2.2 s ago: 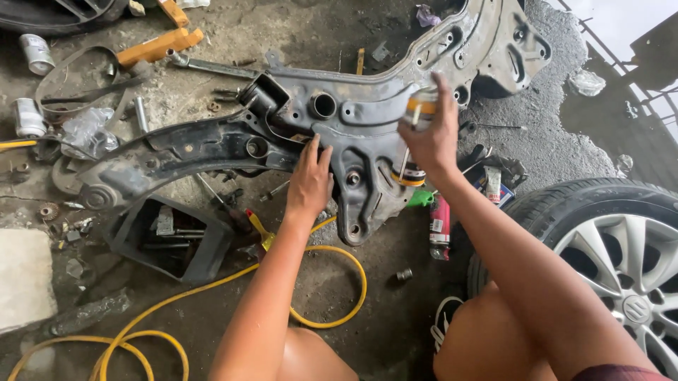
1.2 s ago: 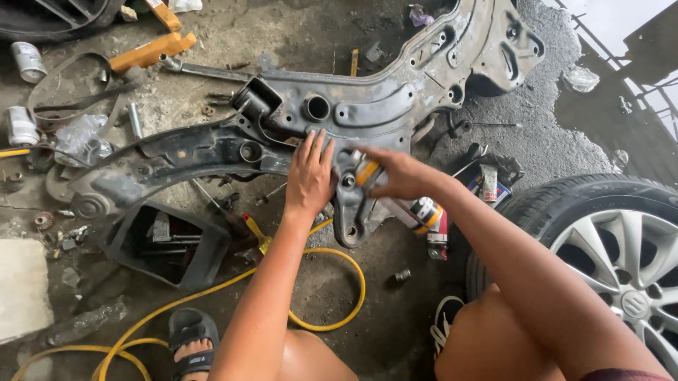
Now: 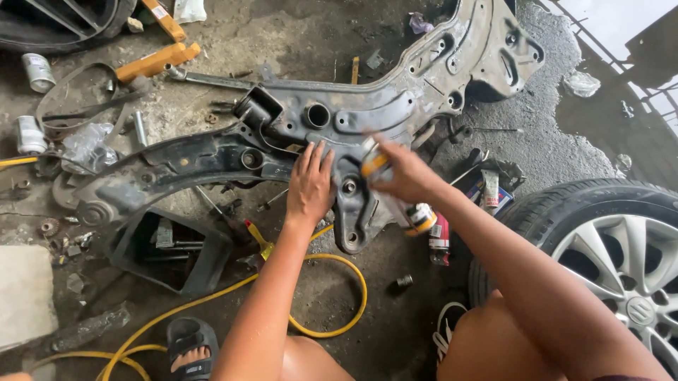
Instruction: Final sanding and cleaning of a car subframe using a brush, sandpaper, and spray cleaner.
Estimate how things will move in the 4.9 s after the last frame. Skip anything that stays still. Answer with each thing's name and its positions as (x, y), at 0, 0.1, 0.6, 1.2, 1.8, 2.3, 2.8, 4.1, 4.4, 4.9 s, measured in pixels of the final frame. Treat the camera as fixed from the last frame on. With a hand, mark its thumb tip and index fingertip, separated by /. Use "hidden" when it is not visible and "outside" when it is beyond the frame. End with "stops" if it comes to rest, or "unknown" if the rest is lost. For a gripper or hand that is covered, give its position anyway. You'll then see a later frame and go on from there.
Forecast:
spray can with orange bands: (398, 190) (394, 221) (385, 179) (420, 174) (412, 231) (425, 181) (413, 154) (421, 169) (416, 158) (418, 154)
right hand: (369, 192)/(369, 143) (363, 222)/(340, 179) (354, 175)/(364, 127) (396, 160)/(421, 104) (380, 234)/(354, 195) (400, 172)/(403, 126) (399, 135)/(429, 82) (397, 154)/(431, 99) (400, 142)/(421, 97) (398, 139)/(437, 82)

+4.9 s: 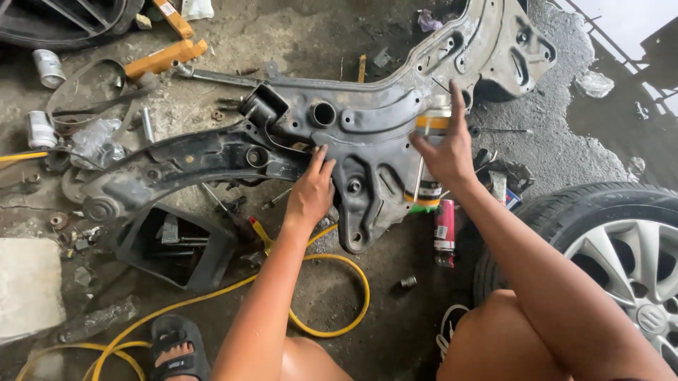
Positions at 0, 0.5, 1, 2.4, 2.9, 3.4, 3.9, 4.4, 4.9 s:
spray can with orange bands: (426, 156) (398, 189) (403, 222) (415, 163) (412, 158) (406, 215) (408, 227) (423, 187) (442, 164)
right hand: (406, 140)/(448, 82) (369, 182)/(381, 108) (370, 224)/(349, 182) (395, 144)/(415, 102) (397, 134)/(419, 88) (364, 214)/(350, 172) (370, 226)/(354, 188) (395, 177)/(398, 131) (429, 143)/(454, 99)

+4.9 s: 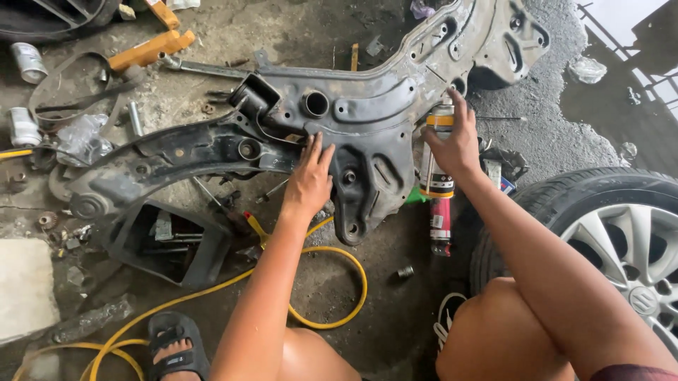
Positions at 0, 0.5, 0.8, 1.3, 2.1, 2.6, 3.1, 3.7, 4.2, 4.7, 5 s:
spray can with orange bands: (436, 153) (428, 169) (412, 169) (437, 176) (452, 191) (504, 186) (513, 163) (412, 139) (404, 168) (450, 176) (445, 176)
green air blow gun with yellow hose: (417, 196) (417, 196) (417, 196) (417, 196) (428, 198) (455, 197) (462, 189) (340, 191) (342, 173) (338, 183) (351, 188)
left hand: (328, 179)/(331, 147) (327, 182)/(332, 151) (334, 182)/(338, 151) (390, 185)/(395, 174) (422, 206)/(415, 185) (443, 209)/(432, 197) (442, 192)/(418, 188) (340, 172)/(313, 190) (344, 154)/(314, 172) (335, 170)/(317, 184) (348, 167)/(324, 183)
right hand: (423, 132)/(448, 87) (402, 148)/(420, 93) (390, 151)/(398, 109) (412, 171)/(438, 111) (435, 203)/(446, 165) (487, 187)/(510, 155) (497, 156)/(525, 114) (399, 122)/(426, 97) (390, 152)/(402, 116) (437, 172)/(458, 137) (434, 181)/(454, 155)

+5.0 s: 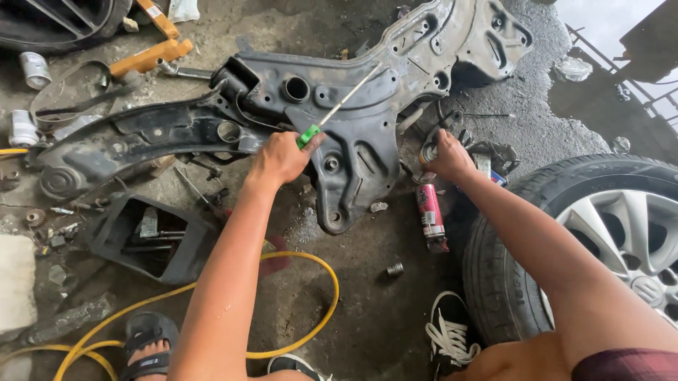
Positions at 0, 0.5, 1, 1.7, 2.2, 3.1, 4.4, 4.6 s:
green air blow gun with yellow hose: (308, 135) (357, 126) (380, 125) (431, 102) (445, 106) (417, 106) (403, 98) (402, 99)
left hand: (320, 137)/(298, 158) (377, 118)/(357, 130) (367, 99)/(361, 92) (309, 110)/(301, 99) (308, 118)/(300, 107) (306, 128)/(298, 109) (292, 130)/(283, 109) (295, 130)/(287, 108)
right hand: (418, 169)/(437, 142) (352, 160)/(354, 143) (354, 143)/(367, 114) (452, 128)/(448, 125) (437, 130)/(459, 129) (415, 124)/(428, 128) (399, 120)/(418, 125) (398, 118)/(417, 124)

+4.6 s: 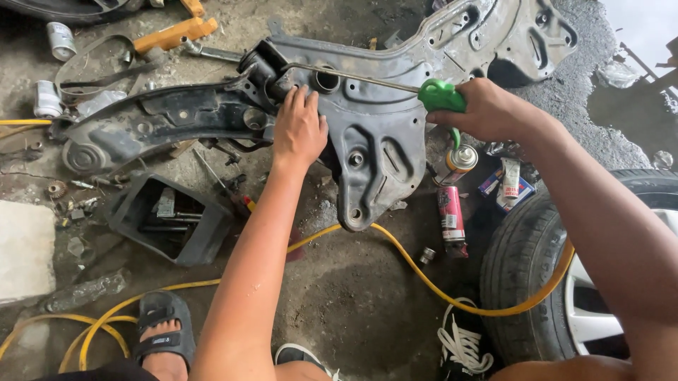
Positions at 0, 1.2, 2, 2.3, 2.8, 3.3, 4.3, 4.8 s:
green air blow gun with yellow hose: (440, 96) (499, 114) (476, 132) (485, 137) (482, 152) (468, 137) (435, 113) (491, 113)
left hand: (320, 121)/(314, 97) (361, 145)/(363, 121) (386, 138)/(378, 110) (369, 141)/(356, 121) (365, 154)/(352, 127) (357, 151)/(344, 124) (336, 135)/(321, 108) (354, 137)/(340, 108)
right hand: (433, 117)/(452, 124) (484, 137)/(506, 146) (464, 155)/(489, 165) (469, 154)/(504, 171) (470, 169)/(495, 191) (457, 163)/(483, 169) (424, 137)/(446, 146) (479, 131)/(504, 153)

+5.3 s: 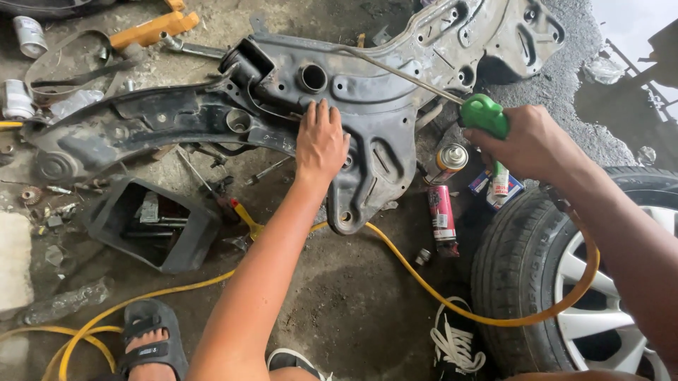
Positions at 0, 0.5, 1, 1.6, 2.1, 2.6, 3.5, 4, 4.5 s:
green air blow gun with yellow hose: (482, 114) (447, 122) (491, 137) (488, 162) (423, 167) (417, 172) (383, 160) (422, 156) (435, 148)
left hand: (348, 135)/(332, 108) (328, 134)/(311, 107) (345, 135)/(327, 105) (344, 160)/(329, 131) (326, 179)/(309, 153) (327, 181)/(307, 155) (289, 153)/(265, 134) (317, 154)/(296, 130) (317, 152)/(297, 128)
right hand: (467, 133)/(486, 156) (440, 148)/(458, 160) (478, 156)/(508, 175) (476, 182)/(500, 201) (416, 184)/(444, 184) (412, 188)/(430, 174) (382, 180)/(398, 170) (412, 176)/(435, 177) (425, 166)/(453, 175)

